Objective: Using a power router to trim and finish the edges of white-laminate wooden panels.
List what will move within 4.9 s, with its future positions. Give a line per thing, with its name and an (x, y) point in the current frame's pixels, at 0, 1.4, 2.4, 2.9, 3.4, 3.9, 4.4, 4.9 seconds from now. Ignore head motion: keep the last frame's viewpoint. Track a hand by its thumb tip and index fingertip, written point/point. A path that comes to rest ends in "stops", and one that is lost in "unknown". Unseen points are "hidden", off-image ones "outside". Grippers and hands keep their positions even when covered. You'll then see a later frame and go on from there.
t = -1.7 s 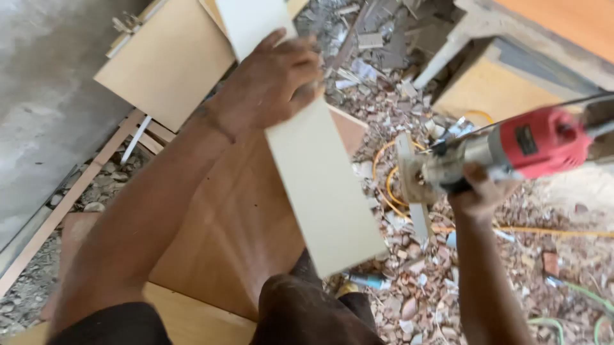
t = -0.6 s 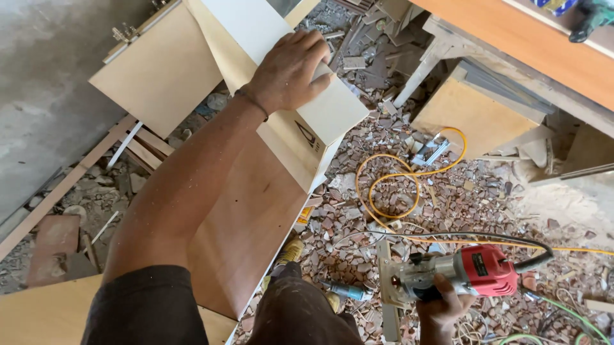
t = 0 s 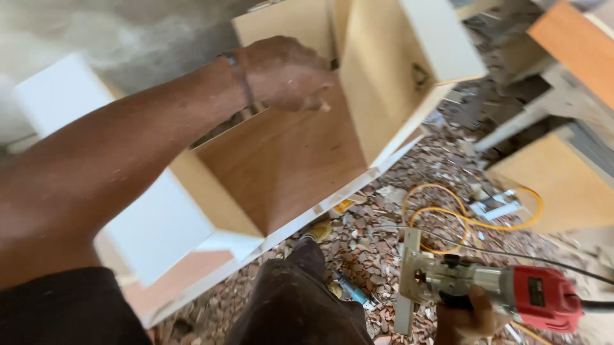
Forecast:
red and silver trim router: (494, 290) outside outside outside outside (329, 336) (352, 285) (415, 215)
white-laminate plywood drawer: (153, 201) (191, 148) (178, 142) (190, 149) (191, 145) (197, 149) (199, 148) (203, 152)
left hand: (321, 108)/(316, 86) (260, 231)/(304, 187) (258, 234)/(305, 184) (259, 235)/(304, 187) (258, 239)/(305, 188) (252, 232)/(303, 197) (252, 240)/(301, 202) (257, 237)/(304, 203)
right hand: (446, 274)/(465, 285) outside outside outside (286, 318)/(313, 318) (283, 301)/(344, 300) (310, 263)/(376, 269) (368, 208)/(395, 208)

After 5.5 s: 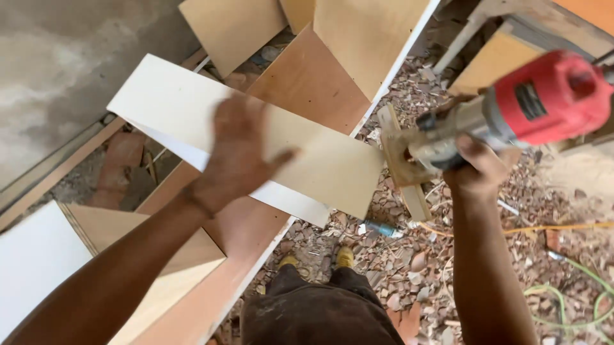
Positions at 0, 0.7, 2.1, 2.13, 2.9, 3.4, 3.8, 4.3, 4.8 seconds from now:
red and silver trim router: (499, 117) (436, 151) (395, 127) (391, 120) outside outside outside outside (462, 123)
white-laminate plywood drawer: (245, 149) (239, 139) (268, 126) (268, 124) (274, 123) (272, 116) (272, 113) (252, 126) (231, 139)
left hand: (293, 160)/(265, 99) (209, 108)/(148, 114) (230, 99)/(188, 88) (231, 99)/(188, 89) (244, 92)/(197, 78) (244, 90)/(197, 76) (244, 88)/(197, 78) (224, 74)/(196, 54) (267, 89)/(216, 38)
right hand: (463, 140)/(474, 98) (414, 187)/(410, 171) (369, 160)/(368, 130) (366, 151)/(366, 112) outside outside outside outside (432, 144)/(437, 114)

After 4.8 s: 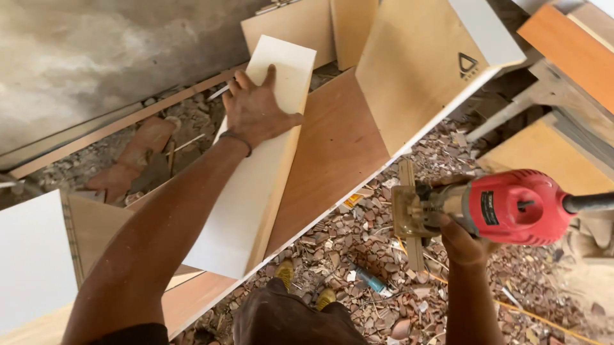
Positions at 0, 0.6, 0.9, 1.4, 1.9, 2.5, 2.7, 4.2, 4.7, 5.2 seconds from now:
red and silver trim router: (480, 209) (491, 254) (455, 200) (438, 161) (440, 126) (436, 57) (441, 66) (427, 82) (472, 43) (539, 190)
white-laminate plywood drawer: (254, 158) (240, 156) (240, 151) (247, 145) (243, 145) (246, 144) (245, 141) (293, 177) (297, 176) (250, 156)
left hand: (300, 122)/(267, 65) (284, 177)/(333, 130) (307, 183)/(340, 128) (323, 181)/(343, 123) (322, 185)/(345, 129) (319, 181)/(345, 132) (320, 182)/(347, 128) (325, 108)/(318, 109) (329, 104)/(319, 107) (332, 120)/(333, 118)
right hand: (444, 220)/(457, 192) (447, 260)/(477, 213) (416, 211)/(442, 177) (401, 176)/(414, 174) (408, 142)/(433, 125) (405, 77)/(435, 58) (411, 84)/(444, 70) (388, 82)/(446, 76) (439, 42)/(488, 35) (508, 190)/(534, 176)

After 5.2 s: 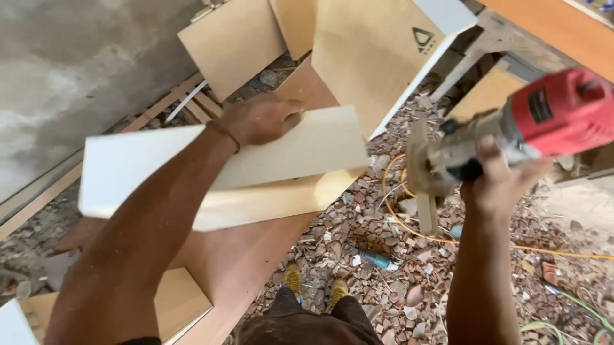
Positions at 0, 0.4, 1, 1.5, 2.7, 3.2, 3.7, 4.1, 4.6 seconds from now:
red and silver trim router: (508, 129) (490, 175) (452, 162) (427, 177) (386, 114) outside outside outside (391, 33)
white-laminate plywood drawer: (225, 172) (248, 144) (261, 149) (271, 132) (289, 145) (303, 145) (307, 131) (307, 133) (304, 145)
left hand: (297, 114)/(298, 112) (327, 149)/(311, 150) (247, 122)/(177, 113) (245, 91)/(190, 68) (220, 53)/(194, 43) (215, 42)/(194, 36) (225, 33)/(202, 29) (225, 36)/(202, 32) (234, 47)/(222, 27)
right hand: (483, 138)/(501, 118) (464, 208)/(458, 154) (431, 197)/(430, 139) (402, 205)/(425, 151) (361, 139)/(368, 113) (294, 23)/outside outside outside (378, 52)/(411, 20)

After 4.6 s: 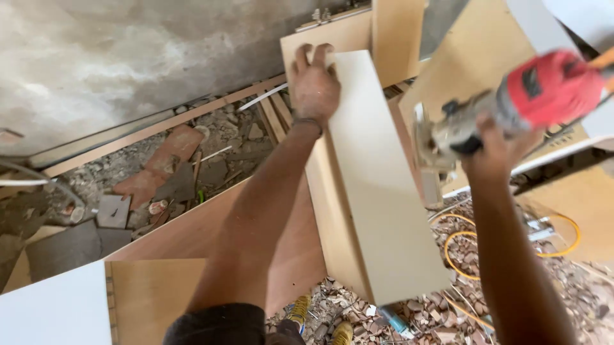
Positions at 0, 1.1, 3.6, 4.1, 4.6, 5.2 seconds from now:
red and silver trim router: (504, 105) outside hidden hidden hidden outside
white-laminate plywood drawer: (365, 182) (279, 190) (334, 182) (352, 164) (332, 195) (325, 218)
left hand: (334, 69)/(331, 48) (265, 152)/(234, 101) (399, 178)/(392, 176) (389, 167)/(385, 160) (367, 201)/(367, 181) (373, 235)/(378, 227)
right hand: (482, 121)/(533, 98) outside unknown

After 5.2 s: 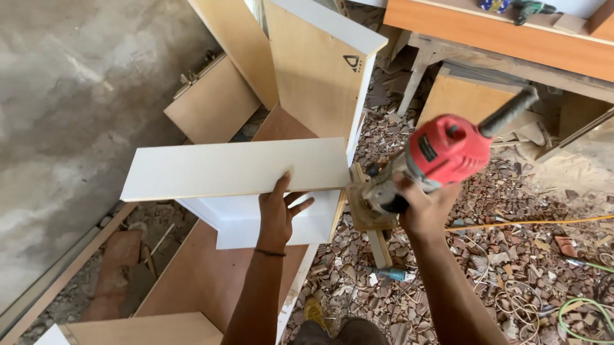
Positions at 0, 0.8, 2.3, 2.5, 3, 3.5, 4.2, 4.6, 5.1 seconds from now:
red and silver trim router: (422, 165) (392, 141) (384, 83) (383, 71) (411, 83) (447, 138) (408, 157) (408, 151) (365, 109)
white-laminate plywood drawer: (245, 187) (255, 177) (260, 175) (259, 174) (256, 173) (259, 185) (274, 165) (281, 162) (285, 153)
left hand: (285, 176)/(289, 171) (323, 143)/(314, 135) (328, 144)/(319, 137) (329, 144)/(319, 139) (311, 145)/(286, 124) (248, 172)/(198, 186) (248, 144)/(211, 137) (252, 145)/(217, 136) (248, 140)/(220, 135)
right hand: (400, 179)/(412, 158) (367, 157)/(388, 133) (361, 96)/(378, 83) (359, 81)/(380, 70) (393, 95)/(404, 82) (436, 154)/(430, 130) (395, 184)/(394, 153) (391, 180)/(389, 160) (351, 132)/(352, 102)

